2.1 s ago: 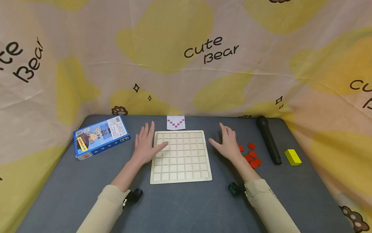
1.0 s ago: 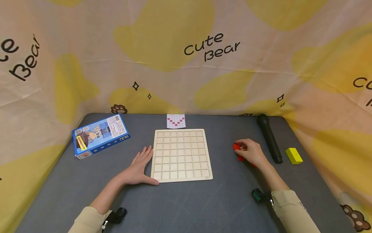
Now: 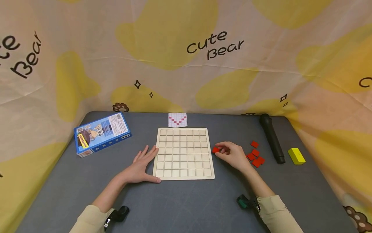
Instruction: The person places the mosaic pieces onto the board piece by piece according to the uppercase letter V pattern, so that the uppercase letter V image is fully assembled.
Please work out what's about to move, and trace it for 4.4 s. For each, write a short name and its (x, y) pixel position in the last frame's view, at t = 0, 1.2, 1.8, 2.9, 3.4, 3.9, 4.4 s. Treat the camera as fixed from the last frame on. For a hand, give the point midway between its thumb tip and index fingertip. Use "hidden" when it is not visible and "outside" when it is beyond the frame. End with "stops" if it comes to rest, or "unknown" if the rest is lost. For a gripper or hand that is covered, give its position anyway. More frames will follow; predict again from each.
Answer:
red square mosaic tile: (216, 150) (183, 164) stops
red square mosaic tile: (243, 158) (243, 158) (243, 158) (243, 158) (236, 158) (231, 158) (213, 155)
right hand: (214, 151) (182, 164) (183, 164) (238, 157) (233, 158) (230, 157) (211, 155)

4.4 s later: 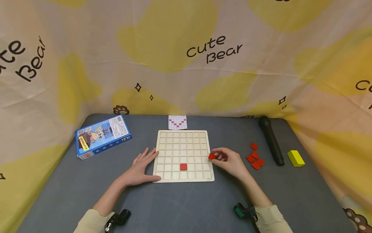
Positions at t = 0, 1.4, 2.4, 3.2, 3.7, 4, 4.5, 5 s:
red square mosaic tile: (212, 157) (177, 159) stops
right hand: (210, 157) (175, 159) (185, 155) (230, 153) (246, 154) stops

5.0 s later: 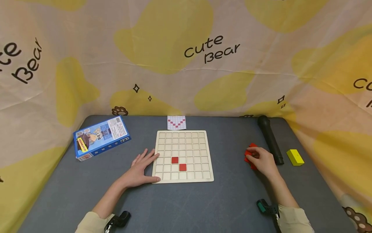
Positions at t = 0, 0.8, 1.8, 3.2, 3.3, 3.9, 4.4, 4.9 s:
red square mosaic tile: (248, 153) (234, 151) (183, 153) (168, 154) stops
right hand: (245, 153) (233, 152) (180, 154) (174, 152) (181, 151) (225, 153) (247, 159) (245, 160)

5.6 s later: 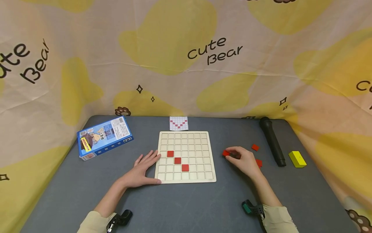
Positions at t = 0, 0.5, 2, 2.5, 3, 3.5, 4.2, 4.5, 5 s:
red square mosaic tile: (226, 153) (206, 152) (163, 147) stops
red square mosaic tile: (255, 148) (255, 148) (255, 148) (255, 148) (255, 148) (252, 147) (248, 147) (246, 148) (229, 147)
right hand: (224, 154) (204, 153) (162, 149) (172, 147) (202, 147) (238, 145) (245, 146) (243, 146) (226, 146)

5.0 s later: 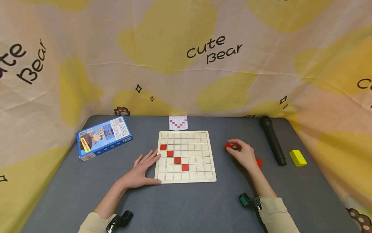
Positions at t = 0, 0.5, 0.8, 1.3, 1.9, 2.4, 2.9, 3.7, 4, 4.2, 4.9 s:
red square mosaic tile: (229, 146) (208, 150) (199, 156) (192, 159) stops
red square mosaic tile: (259, 162) (259, 162) (259, 162) (259, 162) (259, 162) (259, 162) (255, 160) (250, 158) (245, 157) (240, 155) (212, 153)
right hand: (226, 145) (205, 151) (195, 157) (189, 160) (197, 159) (220, 159) (249, 157) (246, 158) (242, 157) (237, 156) (208, 154)

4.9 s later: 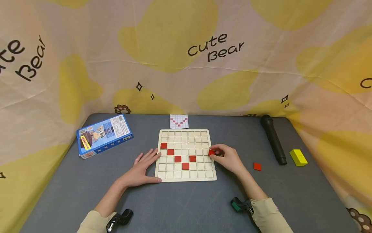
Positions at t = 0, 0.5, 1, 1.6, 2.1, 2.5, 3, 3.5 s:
red square mosaic tile: (212, 152) (200, 151) stops
right hand: (208, 153) (196, 151) (200, 151) (222, 155) (245, 161) (254, 166) (250, 164) unknown

